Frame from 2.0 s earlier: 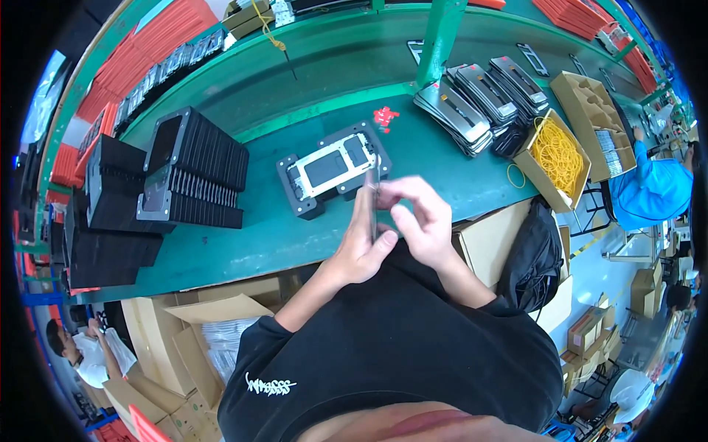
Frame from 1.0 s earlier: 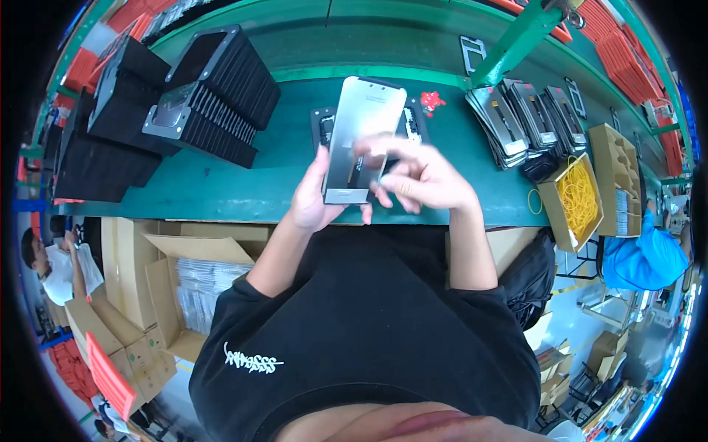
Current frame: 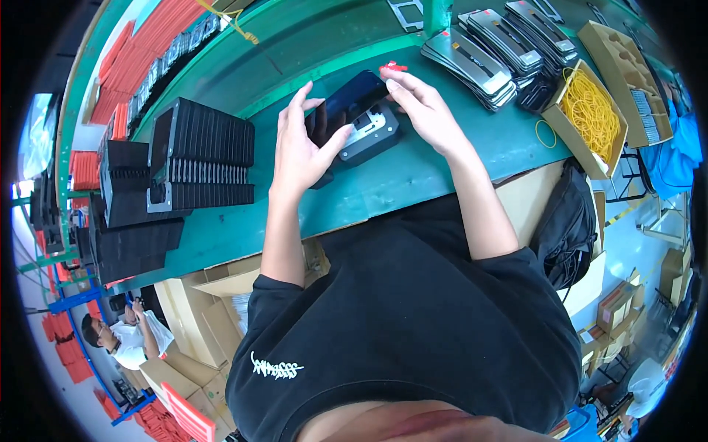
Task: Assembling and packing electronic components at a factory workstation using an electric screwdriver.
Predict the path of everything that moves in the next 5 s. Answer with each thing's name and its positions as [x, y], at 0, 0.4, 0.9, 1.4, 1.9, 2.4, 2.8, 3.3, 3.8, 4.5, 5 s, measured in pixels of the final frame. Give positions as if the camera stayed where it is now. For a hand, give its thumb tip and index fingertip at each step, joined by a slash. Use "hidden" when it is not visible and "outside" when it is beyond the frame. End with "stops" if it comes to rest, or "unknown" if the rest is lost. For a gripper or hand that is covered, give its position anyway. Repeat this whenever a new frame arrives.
phone screen panel: [345, 106] [343, 124] [338, 126] [332, 130] [332, 134] [334, 128] [306, 129] [159, 183] [153, 188] stops
black plastic fixture tray: [356, 133] [356, 133] [356, 133] [356, 133] [356, 133] [356, 133] [325, 131] [165, 186] [154, 191] stops
silver phone mid-frame: [406, 12] [406, 12] [406, 12] [406, 12] [406, 12] [406, 12] [406, 12] [406, 12] [406, 12] [379, 21] [342, 131]
thin pick tool on yellow cord: [254, 42] [254, 42] [254, 42] [254, 42] [307, 112] [346, 164] [354, 147] [363, 132] [273, 72] stops
left hand: [345, 132]/[308, 83] [345, 149]/[307, 93] [338, 151]/[297, 97] [309, 165]/[297, 129] [319, 166]/[317, 135] [326, 185]/[315, 134] [307, 179]/[293, 132] [181, 187]/[154, 177] [326, 173]/[281, 124] [342, 183]/[294, 124] [340, 180]/[276, 127]
right hand: [387, 86]/[381, 72] [382, 108]/[380, 88] [378, 111]/[380, 89] [380, 114]/[369, 89] [227, 41]/[235, 47] [352, 186]/[363, 197] [336, 147]/[352, 168] [371, 149]/[380, 167] [357, 95]/[357, 96] [378, 9]/[381, 5] [356, 115]/[365, 109]

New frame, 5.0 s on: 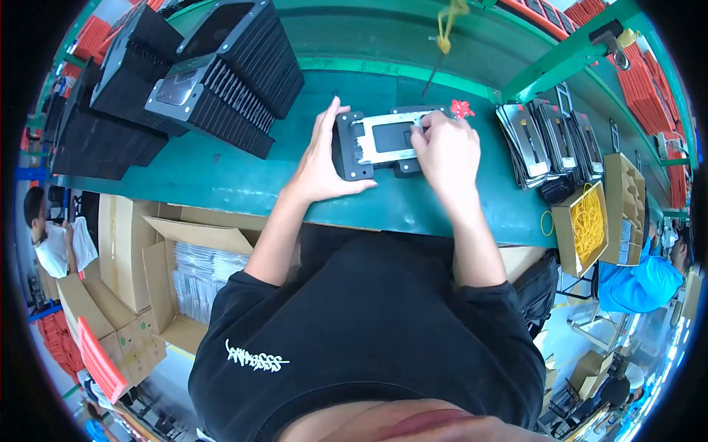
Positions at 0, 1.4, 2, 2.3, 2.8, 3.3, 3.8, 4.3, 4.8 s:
phone screen panel: [523, 141] [423, 214] [391, 183] [364, 171] [393, 117] [420, 119] [418, 131] stops
left hand: [371, 182]/[343, 100] [421, 259]/[422, 187] [397, 230]/[407, 178] [343, 174]/[380, 146] [357, 152]/[379, 118] [393, 141]/[394, 89] [398, 148]/[408, 93] [392, 153]/[400, 99] [389, 151]/[398, 98]
right hand: [416, 132]/[426, 130] [433, 222]/[430, 209] [469, 111]/[470, 120] [465, 117]/[466, 110] [446, 133]/[434, 136] [454, 95]/[443, 88] [438, 122]/[433, 97] [429, 131]/[433, 95] [430, 132]/[433, 96]

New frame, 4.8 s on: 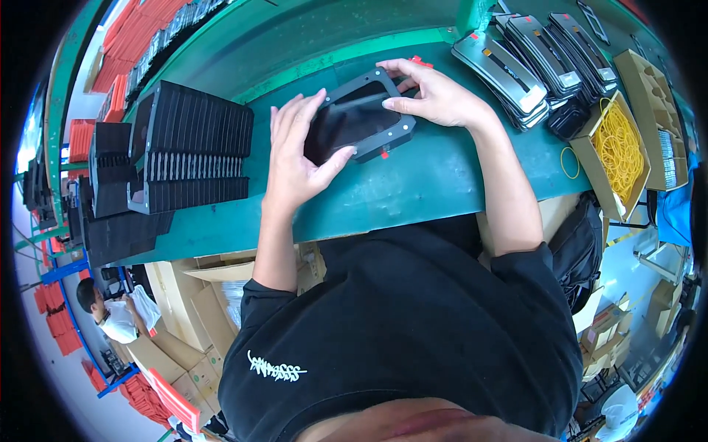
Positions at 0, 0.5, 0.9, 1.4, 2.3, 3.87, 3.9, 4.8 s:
phone screen panel: [135, 194] [135, 194] [135, 194] [135, 194] [134, 153] [130, 190] stops
phone screen panel: [354, 120] [342, 125] [345, 130] [341, 127] [136, 151] hidden hidden hidden
black plastic fixture tray: [360, 124] [360, 124] [360, 124] [360, 124] [144, 155] [131, 194] stops
silver phone mid-frame: hidden outside outside outside outside [363, 20] [359, 25] [336, 131]
thin pick tool on yellow cord: [278, 54] [278, 54] [257, 44] [367, 159] [358, 130] [285, 79] stops
left hand: [344, 149]/[322, 95] [310, 159]/[297, 124] [320, 165]/[311, 128] [327, 176]/[312, 129] [173, 182]/[127, 171] [338, 186]/[281, 124] [338, 185]/[278, 124] [327, 186]/[312, 142]
right hand: [385, 108]/[377, 66] [395, 112]/[377, 83] [219, 49]/[230, 71] [349, 180]/[364, 192] [402, 155]/[398, 170] [379, 18]/[392, 15] [375, 22]/[388, 18] [412, 91]/[413, 69]

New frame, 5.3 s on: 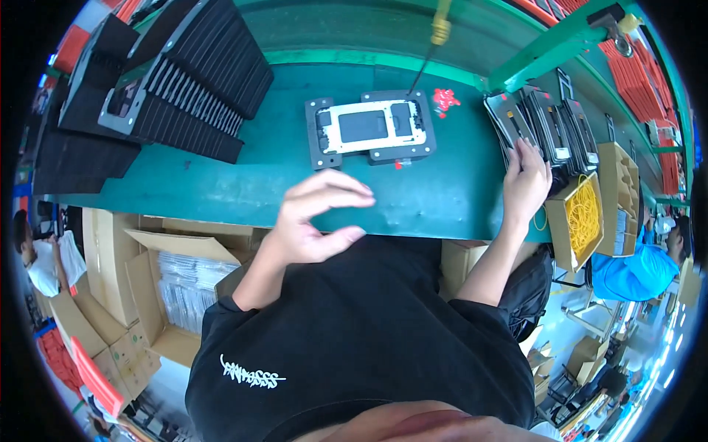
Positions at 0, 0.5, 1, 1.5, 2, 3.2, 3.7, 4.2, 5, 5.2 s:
phone screen panel: [511, 125] [370, 174] [399, 211] [351, 171] [349, 121] [378, 121] [384, 127] [372, 125] [359, 128] [368, 126]
thin pick tool on yellow cord: [420, 72] [420, 72] [420, 72] [420, 72] [420, 72] [420, 72] [420, 72] [420, 72] [365, 148] [365, 162]
left hand: [357, 229]/[364, 199] [391, 247]/[394, 170] [389, 229]/[406, 178] [330, 195]/[369, 151] [298, 139]/[345, 109] [368, 149]/[363, 80] [375, 150]/[379, 88] [325, 149]/[326, 110] [324, 141]/[335, 112] [331, 161]/[335, 111]
right hand: [519, 151]/[522, 142] [400, 224]/[393, 206] [426, 205]/[415, 198] [449, 88]/[452, 84] [397, 181]/[376, 176] [406, 123]/[413, 85] [407, 122]/[412, 83] [414, 126]/[407, 90] [359, 156]/[381, 182] [376, 172]/[375, 194]

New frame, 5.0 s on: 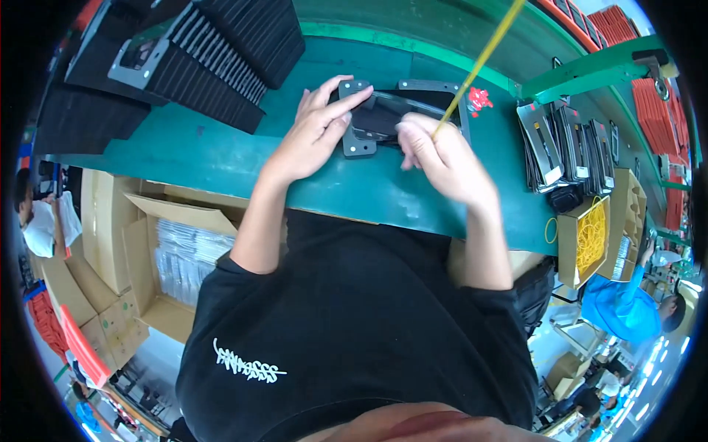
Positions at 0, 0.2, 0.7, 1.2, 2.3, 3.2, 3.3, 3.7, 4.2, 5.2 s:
phone screen panel: [393, 115] [403, 114] [399, 97] [135, 42] stops
phone screen panel: [540, 144] [540, 144] [540, 144] [540, 144] [540, 144] [540, 144] [540, 144] [540, 144] [540, 144] [428, 195]
black plastic fixture tray: [396, 119] [396, 119] [394, 101] [136, 49] stops
silver phone mid-frame: [603, 109] [603, 109] [603, 109] [603, 109] [603, 109] [469, 26] [446, 30] [397, 108] [407, 113] [410, 115]
thin pick tool on yellow cord: [398, 137] [393, 151] [406, 150] [419, 132] hidden hidden hidden hidden [456, 40] [456, 40]
left hand: [353, 123]/[369, 94] [358, 145]/[371, 94] [363, 142]/[375, 81] [164, 66]/[123, 31] [358, 165]/[372, 93] [362, 158]/[366, 76] [362, 157]/[362, 71] [361, 158]/[364, 78] [361, 160]/[372, 113] [419, 241]/[427, 166]
right hand: [394, 145]/[411, 175] [407, 164]/[402, 186] [395, 133]/[394, 158] [453, 156]/[441, 178] [490, 30]/[515, 25] [486, 39]/[497, 41] [471, 44]/[481, 45] [424, 124]/[438, 120] [418, 126]/[431, 117] [446, 196]/[445, 172]

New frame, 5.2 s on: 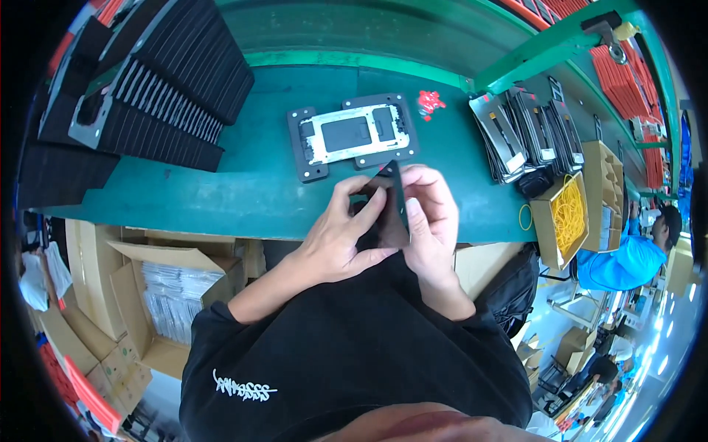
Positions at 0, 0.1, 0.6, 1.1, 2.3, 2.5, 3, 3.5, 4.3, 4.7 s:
phone screen panel: [389, 206] [382, 222] [320, 159] [333, 121] [353, 127] [354, 128] [355, 130] [349, 134] [345, 134] [352, 136]
left hand: [387, 251]/[380, 178] [378, 249]/[376, 187] [285, 172]/[335, 143] [298, 167]/[315, 122] [346, 154]/[343, 88] [345, 156]/[343, 89] [344, 151]/[344, 92] [309, 163]/[309, 117] [304, 164]/[298, 118] [299, 168]/[296, 128]
right hand: [400, 206]/[396, 183] [401, 209]/[395, 196] [423, 113]/[430, 110] [399, 137]/[382, 131] [391, 129]/[396, 91] [391, 130]/[397, 90] [392, 129]/[397, 87] [400, 143]/[392, 106] [399, 145]/[390, 106] [395, 148]/[388, 107]

